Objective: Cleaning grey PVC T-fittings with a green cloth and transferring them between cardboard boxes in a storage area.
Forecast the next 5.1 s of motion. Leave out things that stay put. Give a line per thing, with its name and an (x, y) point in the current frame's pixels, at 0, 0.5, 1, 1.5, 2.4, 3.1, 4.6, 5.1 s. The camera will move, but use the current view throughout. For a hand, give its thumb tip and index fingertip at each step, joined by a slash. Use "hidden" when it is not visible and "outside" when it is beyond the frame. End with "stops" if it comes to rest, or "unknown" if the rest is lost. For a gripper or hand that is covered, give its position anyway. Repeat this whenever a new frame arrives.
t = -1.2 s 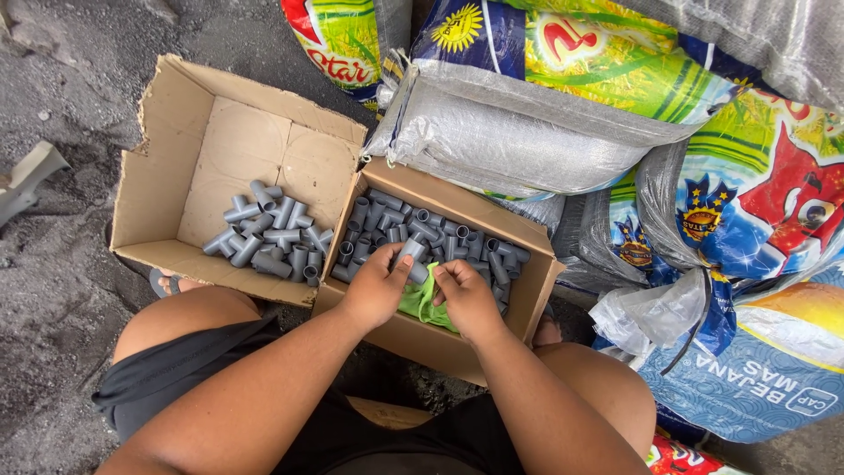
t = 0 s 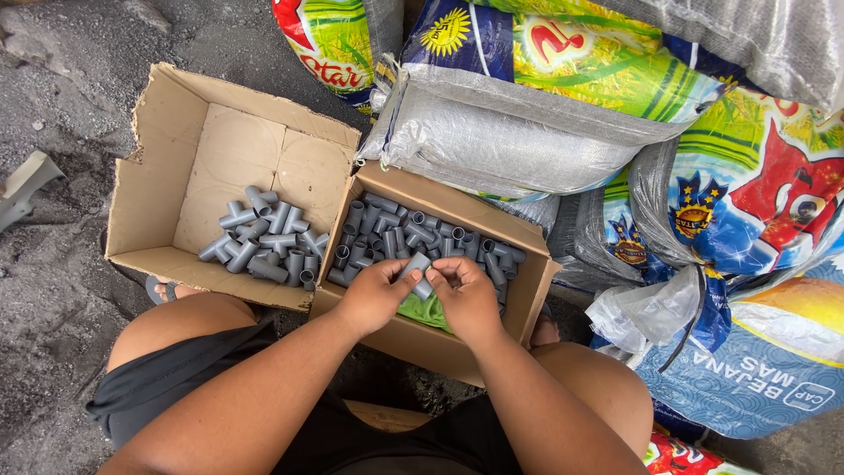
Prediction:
right hand: (433, 273)/(434, 266) (424, 283)/(429, 273) (422, 283)/(421, 279) (426, 282)/(424, 279) (419, 289)/(414, 282) (412, 293)/(408, 290) (412, 294)/(404, 289) (420, 292)/(414, 289)

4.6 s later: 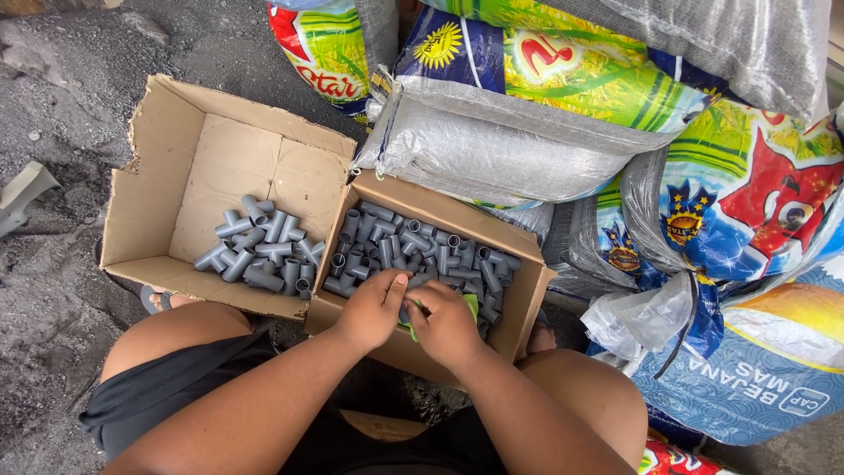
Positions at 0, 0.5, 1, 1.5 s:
green cloth: (435, 314) (428, 317) (431, 319) (416, 311)
left hand: (399, 272)/(411, 277) (408, 278)/(411, 283) (418, 309)/(417, 277) (409, 299)/(407, 274)
right hand: (408, 302)/(400, 297) (416, 300)/(410, 297) (432, 278)/(426, 273) (422, 286)/(414, 274)

